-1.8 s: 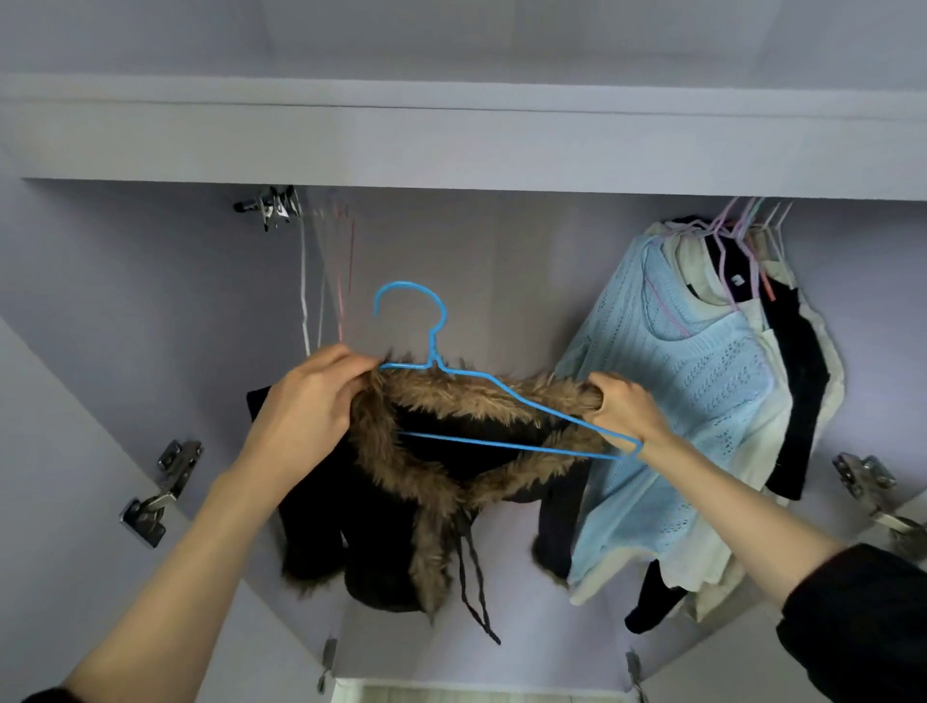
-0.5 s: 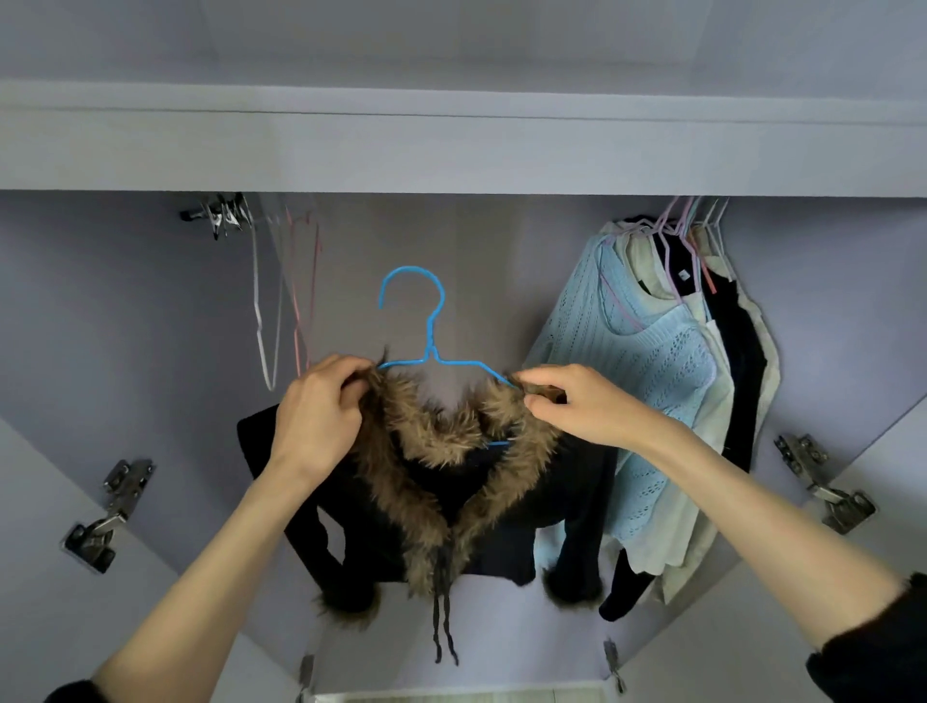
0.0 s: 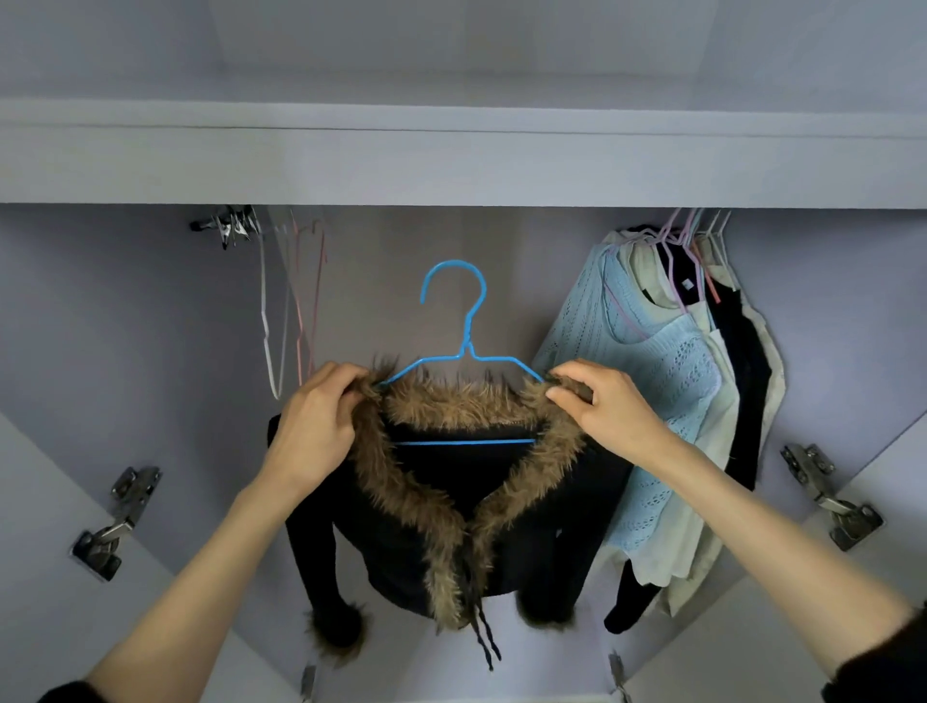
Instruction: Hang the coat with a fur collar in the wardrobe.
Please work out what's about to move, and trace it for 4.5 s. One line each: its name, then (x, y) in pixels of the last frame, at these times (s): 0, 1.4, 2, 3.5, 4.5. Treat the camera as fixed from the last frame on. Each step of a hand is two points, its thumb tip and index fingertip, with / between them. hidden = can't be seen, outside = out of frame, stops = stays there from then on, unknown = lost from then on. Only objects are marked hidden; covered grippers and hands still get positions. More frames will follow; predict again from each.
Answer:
black coat with fur collar: (456, 507) (605, 458) (611, 397) (651, 383) hidden
blue hanger: (466, 359) (614, 309) (659, 262) (687, 261) hidden
left hand: (344, 396)/(362, 383) (496, 258)/(559, 182) (472, 255)/(558, 180) (448, 436)/(465, 383) unknown
right hand: (545, 388)/(544, 384) (608, 327)/(590, 327) (650, 260)/(631, 254) (585, 381)/(579, 350) unknown

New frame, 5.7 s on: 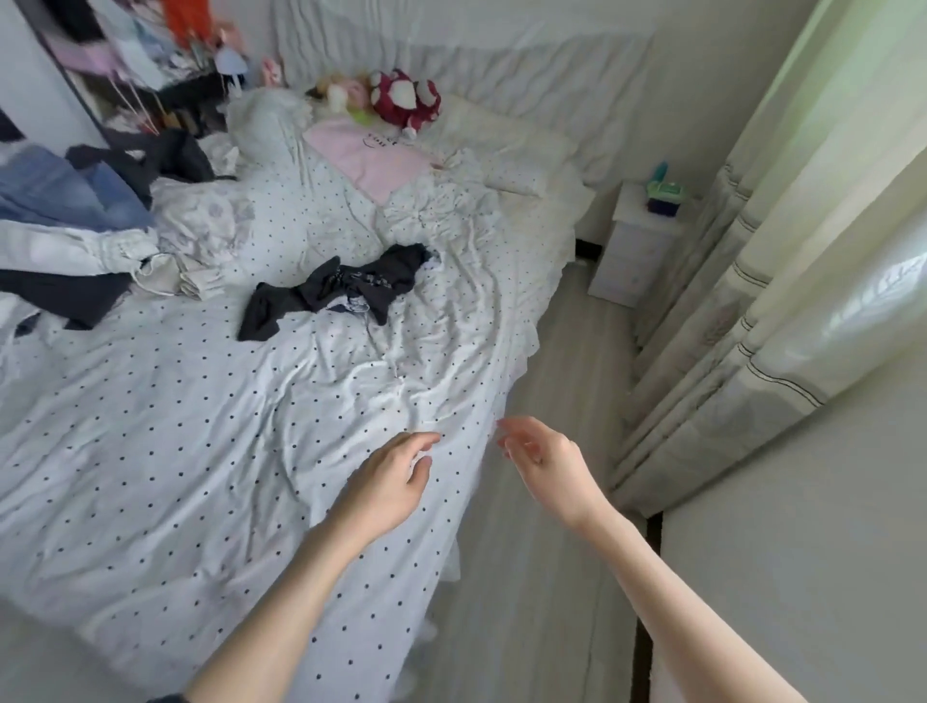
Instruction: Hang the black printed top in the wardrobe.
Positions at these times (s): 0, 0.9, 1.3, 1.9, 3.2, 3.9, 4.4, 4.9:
black printed top with star collar: (380, 281) (380, 281) (380, 281) (378, 280) (420, 299) (402, 316) (329, 503) outside
left hand: (425, 454)/(439, 433) (426, 267)/(426, 263) (396, 261)/(391, 259) (379, 280)/(380, 283) (426, 315)/(420, 330) (363, 323)/(366, 314) outside unknown
right hand: (515, 441)/(495, 428) (487, 225)/(475, 226) (441, 219)/(430, 221) (382, 270)/(380, 278) (395, 308)/(375, 302) (367, 304)/(360, 310) (182, 480)/(175, 476) unknown

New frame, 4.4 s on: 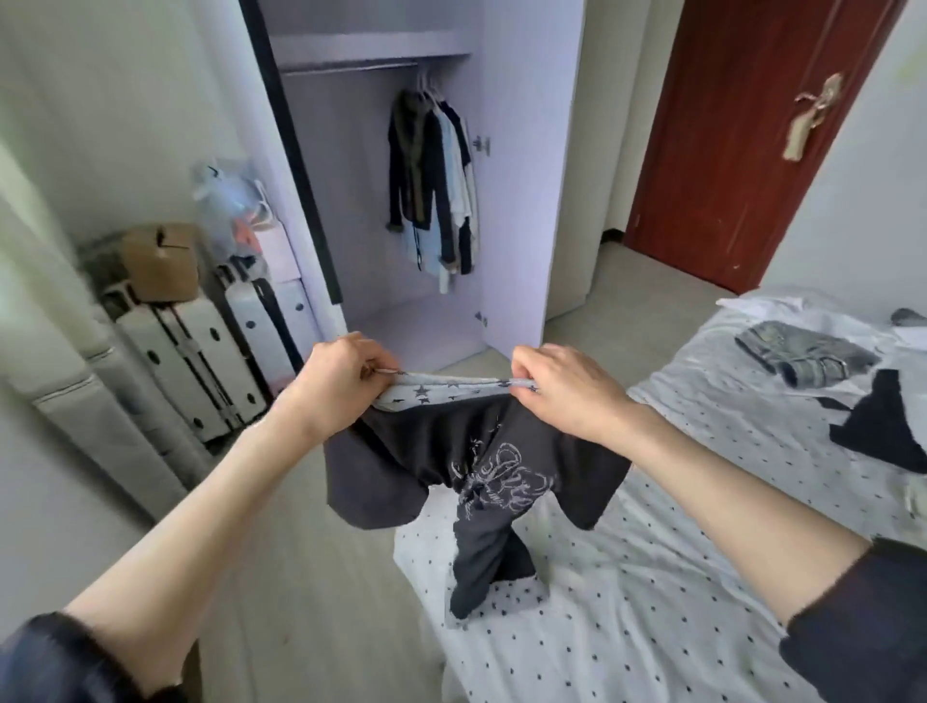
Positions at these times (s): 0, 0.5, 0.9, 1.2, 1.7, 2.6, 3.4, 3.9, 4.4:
black printed top with star collar: (485, 471) (323, 317) (339, 293) (377, 279) (423, 247) (391, 197) (344, 175) (353, 178) (354, 171)
pink hanger with metal hook: hidden hidden hidden hidden (304, 143) (304, 143) (304, 143) (309, 129) (365, 164)
left hand: (383, 372)/(396, 370) (285, 193)/(300, 196) (311, 198)/(323, 201) (349, 195)/(356, 194) (381, 189)/(391, 191) (355, 165)/(356, 161) (313, 150)/(314, 144) (319, 151)/(322, 147) (323, 147)/(325, 142)
right hand: (513, 373)/(518, 371) (350, 273)/(367, 270) (345, 245)/(366, 247) (417, 247)/(421, 246) (478, 205)/(469, 209) (418, 179)/(417, 174) (304, 130)/(307, 130) (317, 122)/(324, 124) (360, 132)/(364, 136)

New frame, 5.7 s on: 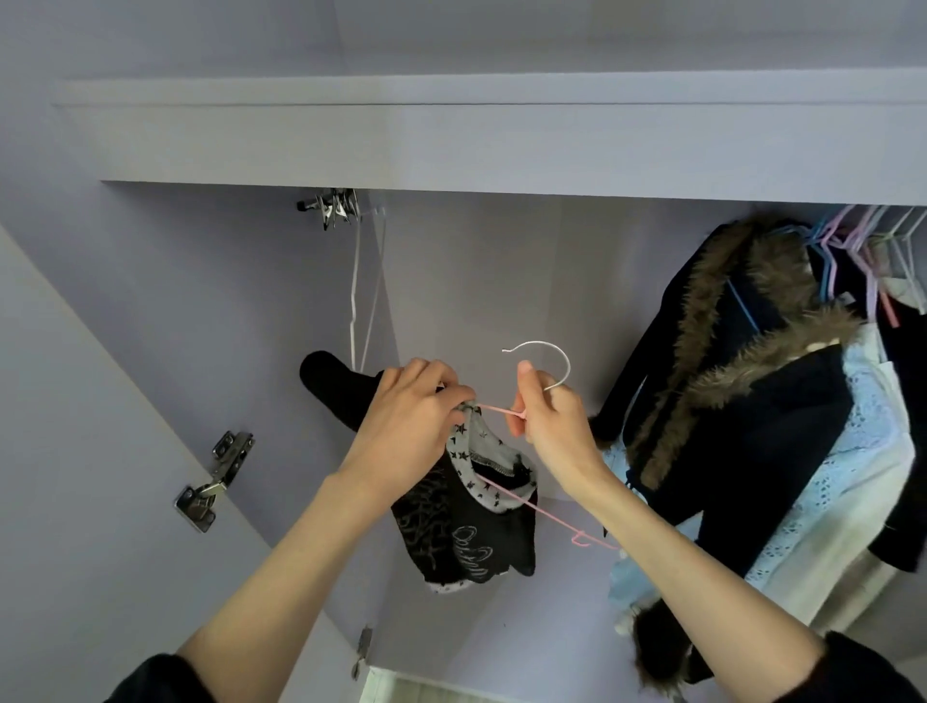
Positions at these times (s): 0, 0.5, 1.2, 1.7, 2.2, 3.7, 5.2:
black printed top with star collar: (456, 507) (417, 521) (422, 549) (431, 515) (466, 555) (531, 541) (622, 484)
pink hanger with metal hook: (524, 449) (504, 439) (469, 440) (410, 381) (459, 418) (556, 398) (676, 342)
left hand: (456, 416)/(464, 402) (422, 393)/(438, 394) (391, 399)/(401, 397) (330, 389)/(338, 381) (387, 435)/(400, 421) (353, 438)/(374, 424) (577, 302)/(680, 208)
right hand: (517, 364)/(517, 414) (488, 499)/(484, 505) (492, 495)/(493, 495) (619, 461)/(593, 455) (555, 445)/(548, 448) (656, 421)/(643, 420) (679, 351)/(658, 339)

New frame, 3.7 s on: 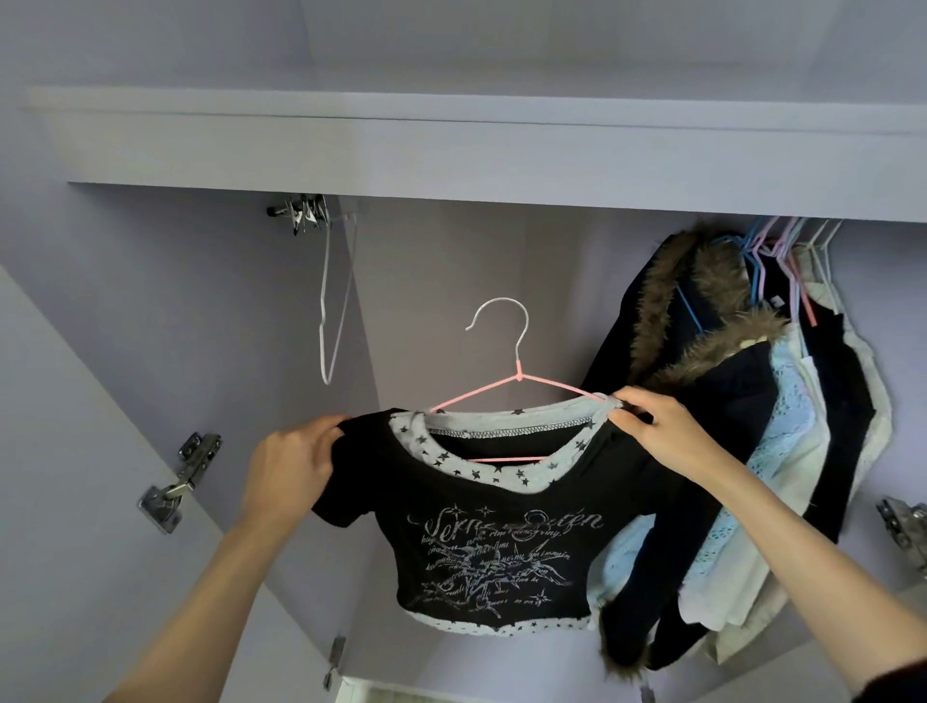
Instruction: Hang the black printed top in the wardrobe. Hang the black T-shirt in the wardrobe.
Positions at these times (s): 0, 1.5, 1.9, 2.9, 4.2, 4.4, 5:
black printed top with star collar: (495, 529) (572, 475) (630, 392) (661, 400) hidden hidden hidden
pink hanger with metal hook: (519, 394) (627, 341) (691, 269) (739, 265) stops
left hand: (323, 436)/(345, 422) (532, 303)/(616, 218) (524, 279)/(625, 200) (521, 374)/(564, 291) unknown
right hand: (609, 414)/(598, 413) (630, 349)/(611, 338) (673, 247)/(669, 236) (727, 337)/(738, 301) unknown

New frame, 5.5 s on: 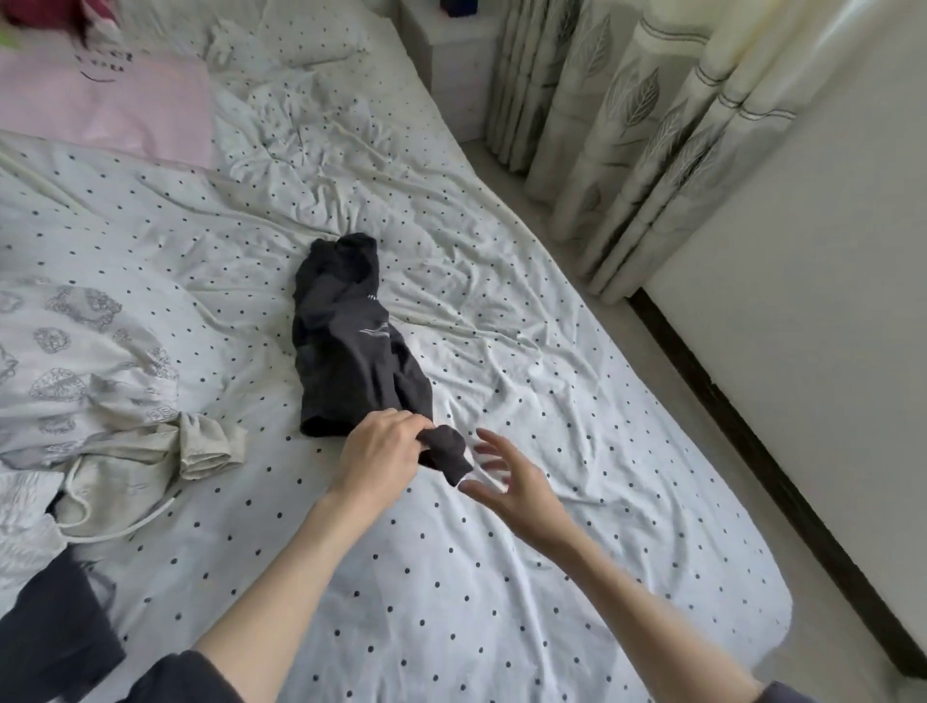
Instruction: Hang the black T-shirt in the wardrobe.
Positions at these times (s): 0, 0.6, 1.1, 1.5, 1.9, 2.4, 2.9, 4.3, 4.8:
black T-shirt: (355, 355) (771, 696) hidden hidden hidden hidden hidden hidden hidden
left hand: (405, 453)/(425, 442) outside unknown
right hand: (458, 483)/(474, 430) outside unknown

